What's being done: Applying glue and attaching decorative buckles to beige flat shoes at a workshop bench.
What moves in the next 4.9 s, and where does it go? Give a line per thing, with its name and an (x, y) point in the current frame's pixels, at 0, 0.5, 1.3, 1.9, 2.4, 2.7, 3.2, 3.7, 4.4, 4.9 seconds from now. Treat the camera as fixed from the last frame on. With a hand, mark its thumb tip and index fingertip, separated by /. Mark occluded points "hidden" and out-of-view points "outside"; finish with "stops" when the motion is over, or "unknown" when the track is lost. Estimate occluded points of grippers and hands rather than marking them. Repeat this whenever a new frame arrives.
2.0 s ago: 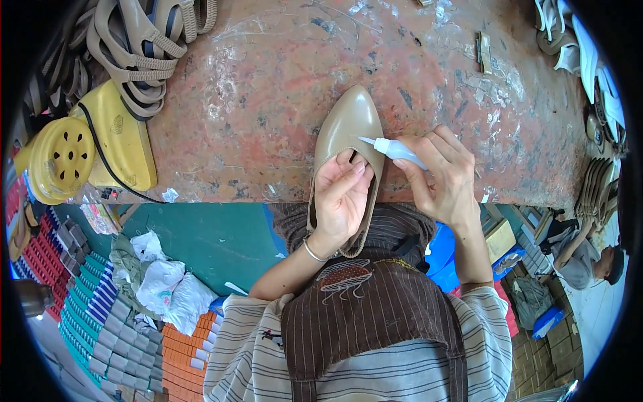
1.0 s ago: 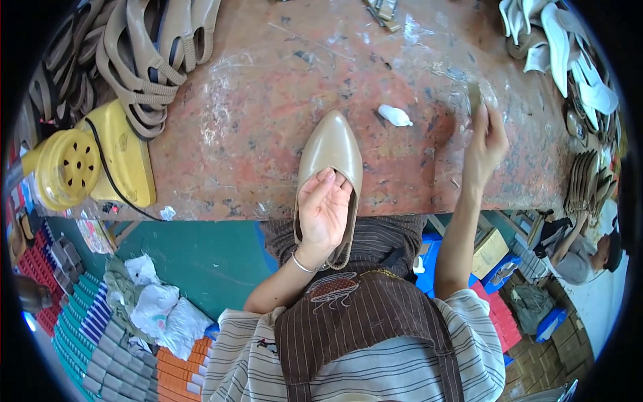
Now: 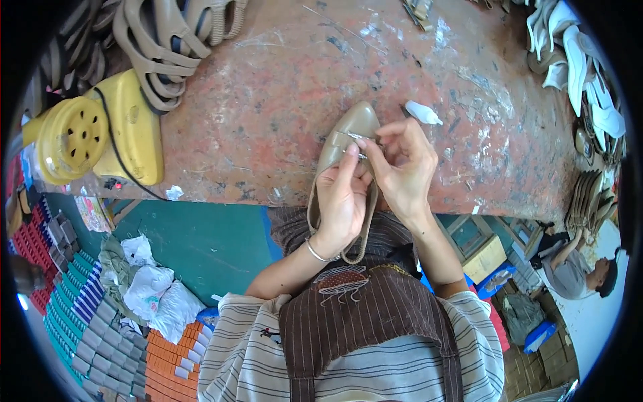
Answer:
small white glue bottle: (423, 113) (423, 113) (423, 113) (423, 113) (423, 113) (423, 113) (435, 133) (404, 160) (392, 157) (394, 156)
beige slingback flat shoe: (347, 161) (224, 137) hidden hidden hidden hidden hidden hidden hidden hidden
stack of beige flat shoes: hidden hidden outside outside (217, 116) (201, 117) stops
beige slingback flat shoe: hidden hidden hidden hidden (284, 103) (271, 109) (355, 180) (357, 158) stops
beige slingback flat shoe: hidden hidden hidden hidden (244, 93) (244, 108) stops
beige rhinestone buckle: (354, 145) (189, 173) hidden hidden hidden hidden hidden hidden hidden hidden
left hand: (349, 153)/(362, 142) (186, 210)/(158, 167) unknown
right hand: (368, 144)/(374, 137) (410, 163)/(403, 159) (395, 162)/(393, 157) (396, 162)/(394, 157) (429, 151)/(453, 136) (405, 126)/(429, 101) (414, 132)/(424, 118) (392, 170)/(402, 148) (390, 166)/(399, 154) (391, 166)/(402, 157)

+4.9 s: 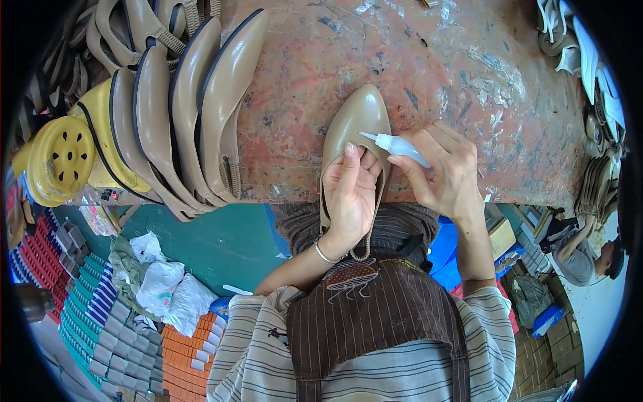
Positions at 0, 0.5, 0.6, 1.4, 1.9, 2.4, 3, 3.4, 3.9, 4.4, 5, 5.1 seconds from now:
small white glue bottle: (399, 148) (396, 148) (400, 149) (428, 90) stops
beige slingback flat shoe: (357, 148) (356, 148) (357, 148) (363, 151) (364, 149) (358, 151) (361, 150) (345, 192) hidden hidden hidden hidden
beige rhinestone buckle: hidden hidden hidden outside (465, 11) (365, 137) (360, 132) (351, 165) hidden hidden hidden hidden
left hand: (347, 149)/(367, 138) (342, 149)/(367, 140) (342, 150)/(367, 141) (339, 154)/(356, 158) (343, 144)/(358, 158) (339, 148)/(359, 128) (337, 144)/(357, 125) (342, 162)/(356, 153) unknown
right hand: (396, 157)/(407, 146) (393, 158)/(408, 151) (396, 158)/(412, 151) (445, 94)/(444, 67) (482, 24)/(480, 15) (383, 139)/(379, 132) (374, 135)/(378, 129) (428, 154)/(427, 152) (436, 118)/(433, 117) (437, 115)/(434, 114) (438, 121)/(440, 110) (438, 122)/(445, 105)

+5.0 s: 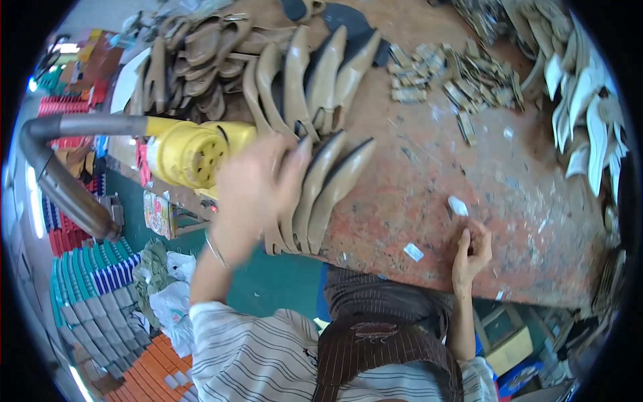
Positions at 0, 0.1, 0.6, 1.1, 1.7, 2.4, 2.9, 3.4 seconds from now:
small white glue bottle: (457, 206) (457, 206) (457, 206) (466, 247) (443, 250) (439, 249) (452, 245) (460, 196)
beige slingback flat shoe: (337, 191) (337, 191) (294, 170) (408, 259) (413, 246) stops
left hand: (301, 158)/(287, 144) (333, 218)/(321, 190) (266, 201)/(260, 189) (376, 269)/(380, 247) (415, 252)/(421, 244) (415, 251)/(420, 246) (415, 251)/(418, 244) (411, 255)/(412, 248)
right hand: (467, 231)/(470, 222) (467, 231)/(473, 218) (442, 216)/(463, 197) (457, 249)/(464, 239) (436, 258)/(446, 245) (437, 256)/(444, 249) (448, 255)/(454, 243) (478, 188)/(483, 171)

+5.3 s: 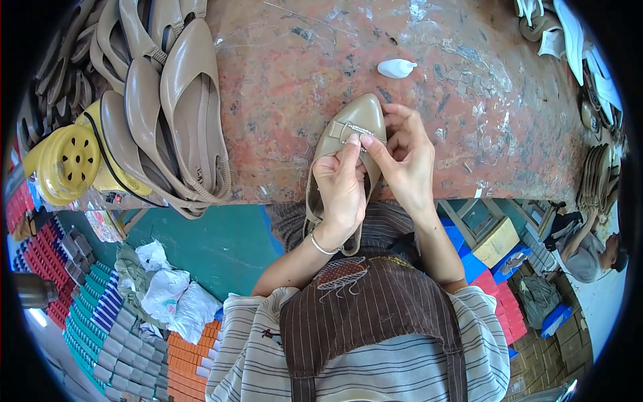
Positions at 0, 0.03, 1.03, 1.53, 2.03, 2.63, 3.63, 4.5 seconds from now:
small white glue bottle: (396, 68) (396, 68) (396, 68) (396, 68) (396, 68) (396, 68) (435, 120) (384, 149)
beige slingback flat shoe: (348, 153) (347, 153) (365, 231) (361, 231) (335, 233) hidden hidden hidden
beige slingback flat shoe: (195, 111) (195, 111) (195, 111) (195, 111) (195, 111) (195, 111) (341, 174) (344, 153)
beige rhinestone buckle: (353, 135) (353, 135) (404, 299) (400, 296) (362, 303) hidden hidden hidden
left hand: (348, 141)/(359, 134) (349, 141)/(360, 134) (357, 292)/(374, 213) (362, 277)/(354, 236) (381, 248)/(369, 225) unknown
right hand: (367, 138)/(386, 115) (365, 138)/(384, 112) (380, 238)/(418, 229) (378, 254)/(418, 253) (387, 249)/(449, 238) (420, 114)/(432, 91) (418, 119)/(423, 107) (381, 158)/(388, 138)

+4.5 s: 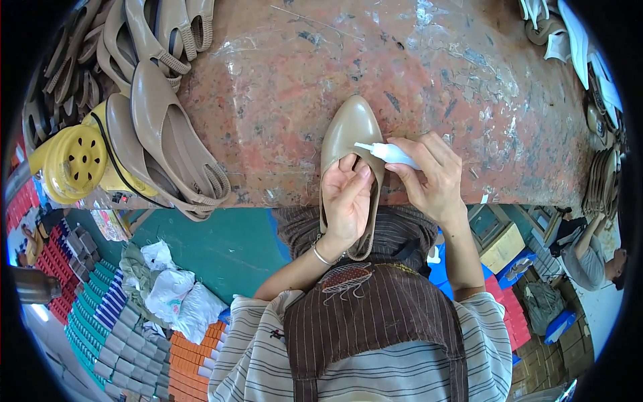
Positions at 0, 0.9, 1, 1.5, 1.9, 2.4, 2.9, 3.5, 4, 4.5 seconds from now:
small white glue bottle: (392, 154) (385, 151) (385, 151) (401, 147) (400, 70) stops
beige slingback flat shoe: (352, 157) (354, 155) (354, 155) (354, 154) (352, 159) (354, 159) (353, 158) (354, 157) (344, 182) hidden
beige rhinestone buckle: hidden hidden hidden hidden outside outside (385, 145) (355, 141) (338, 162) hidden
left hand: (366, 170)/(357, 138) (371, 160)/(363, 163) (371, 160)/(363, 164) (367, 161)/(360, 152) (367, 169)/(356, 163) (360, 163)/(353, 159) (336, 160)/(353, 155) (337, 156)/(355, 137) (329, 156)/(339, 160) unknown
right hand: (389, 163)/(396, 143) (388, 161)/(398, 150) (388, 161)/(399, 151) (402, 157)/(404, 140) (408, 84)/(404, 62) outside (407, 143)/(402, 132) (374, 138)/(372, 131) (413, 137)/(407, 138) (392, 139)/(391, 141)

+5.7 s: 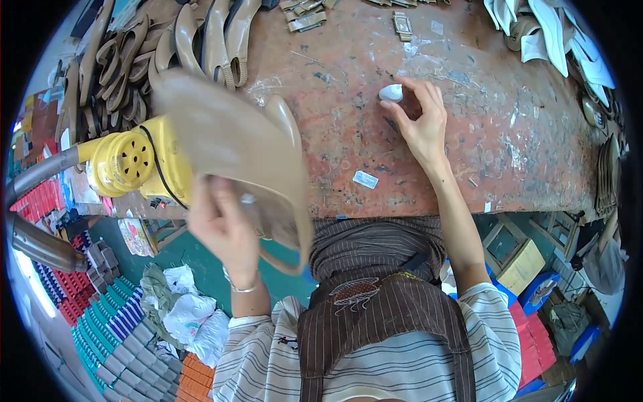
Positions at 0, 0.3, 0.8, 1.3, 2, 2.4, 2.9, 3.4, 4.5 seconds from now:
small white glue bottle: (391, 93) (411, 113) (398, 163) (392, 160) (388, 159) (407, 142) (391, 89) stops
beige slingback flat shoe: (241, 161) (361, 192) (360, 170) (364, 169) (365, 170) (365, 168) (363, 174) (361, 172) (357, 193)
beige rhinestone buckle: (403, 26) (403, 26) (403, 26) (403, 26) (403, 26) (403, 26) (403, 26) (444, 90) (348, 173)
left hand: (220, 175)/(221, 154) (342, 193)/(334, 164) (362, 177)/(363, 167) (375, 174)/(376, 168) (373, 177)/(375, 167) (373, 175)/(372, 169) (369, 179)/(368, 174) (347, 178)/(357, 177) (350, 180)/(359, 175)
right hand: (390, 104)/(403, 79) (402, 119)/(407, 107) (399, 175)/(401, 156) (395, 172)/(400, 156) (393, 170)/(399, 160) (409, 158)/(410, 143) (416, 78)/(418, 65) (443, 108)/(451, 92) (411, 141)/(402, 133)

